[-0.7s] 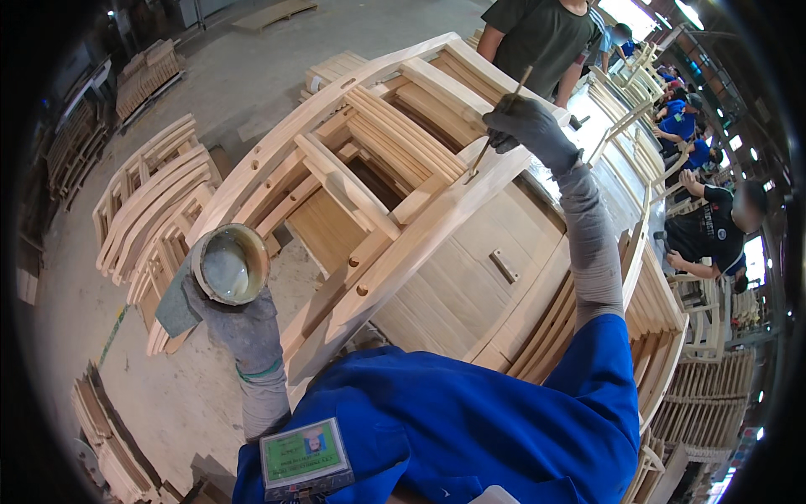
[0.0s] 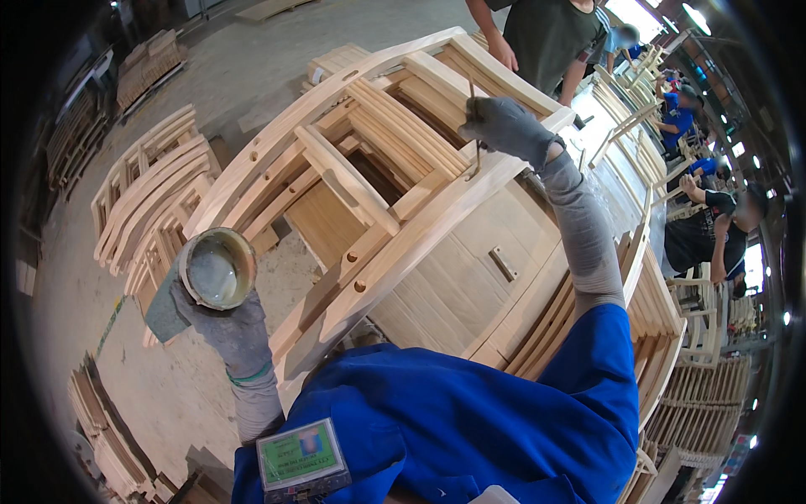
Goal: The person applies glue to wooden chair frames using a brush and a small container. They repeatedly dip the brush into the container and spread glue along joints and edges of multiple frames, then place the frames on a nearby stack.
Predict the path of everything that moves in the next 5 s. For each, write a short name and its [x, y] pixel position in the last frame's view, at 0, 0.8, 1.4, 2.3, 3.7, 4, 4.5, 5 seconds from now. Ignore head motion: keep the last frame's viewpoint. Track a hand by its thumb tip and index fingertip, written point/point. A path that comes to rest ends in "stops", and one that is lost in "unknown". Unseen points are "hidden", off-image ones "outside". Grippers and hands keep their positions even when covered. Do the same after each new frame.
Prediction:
small glue cup: [218, 268] [222, 274] [491, 293] [502, 282] stops
thin glue brush: [476, 126] [493, 123] [578, 277] [484, 300] stops
gray work glove: [509, 129] [524, 123] [556, 298] [459, 345] [432, 328] stops
gray work glove with green cuff: [232, 330] [234, 334] [439, 304] [440, 271] [424, 280] [419, 369] [415, 364] [470, 374]
left hand: [246, 273]/[181, 276] [255, 277]/[183, 274] [461, 268]/[476, 267] [458, 261]/[456, 260] [457, 277]/[449, 265] [449, 353]/[450, 370] [442, 361]/[452, 370] [415, 370]/[422, 361]
right hand: [460, 131]/[471, 130] [490, 119]/[490, 122] [578, 266]/[580, 258] [465, 335]/[478, 314] [455, 379]/[447, 369] [439, 367]/[433, 363] [445, 351]/[441, 352] [467, 386]/[473, 387]

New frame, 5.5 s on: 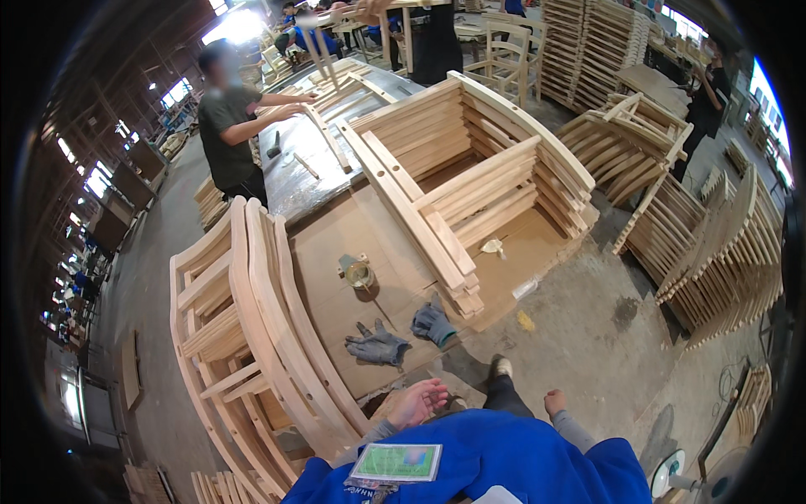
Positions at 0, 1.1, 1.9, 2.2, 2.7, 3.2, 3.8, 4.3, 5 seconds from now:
left hand: [429, 385]/[438, 380] [576, 349]/[571, 341] [563, 260]/[557, 275] [570, 253]/[566, 267] [595, 275]/[592, 286] [595, 278]/[592, 286] [591, 278]/[589, 285] [589, 272]/[586, 277] [591, 231]/[588, 235]
right hand: [545, 396]/[546, 392] [615, 420]/[611, 420] [651, 301]/[649, 303] [636, 279]/[634, 281] [643, 237]/[641, 239] [616, 226]/[614, 229] [632, 226]/[632, 230] [628, 227]/[628, 232] [627, 237]/[628, 242]

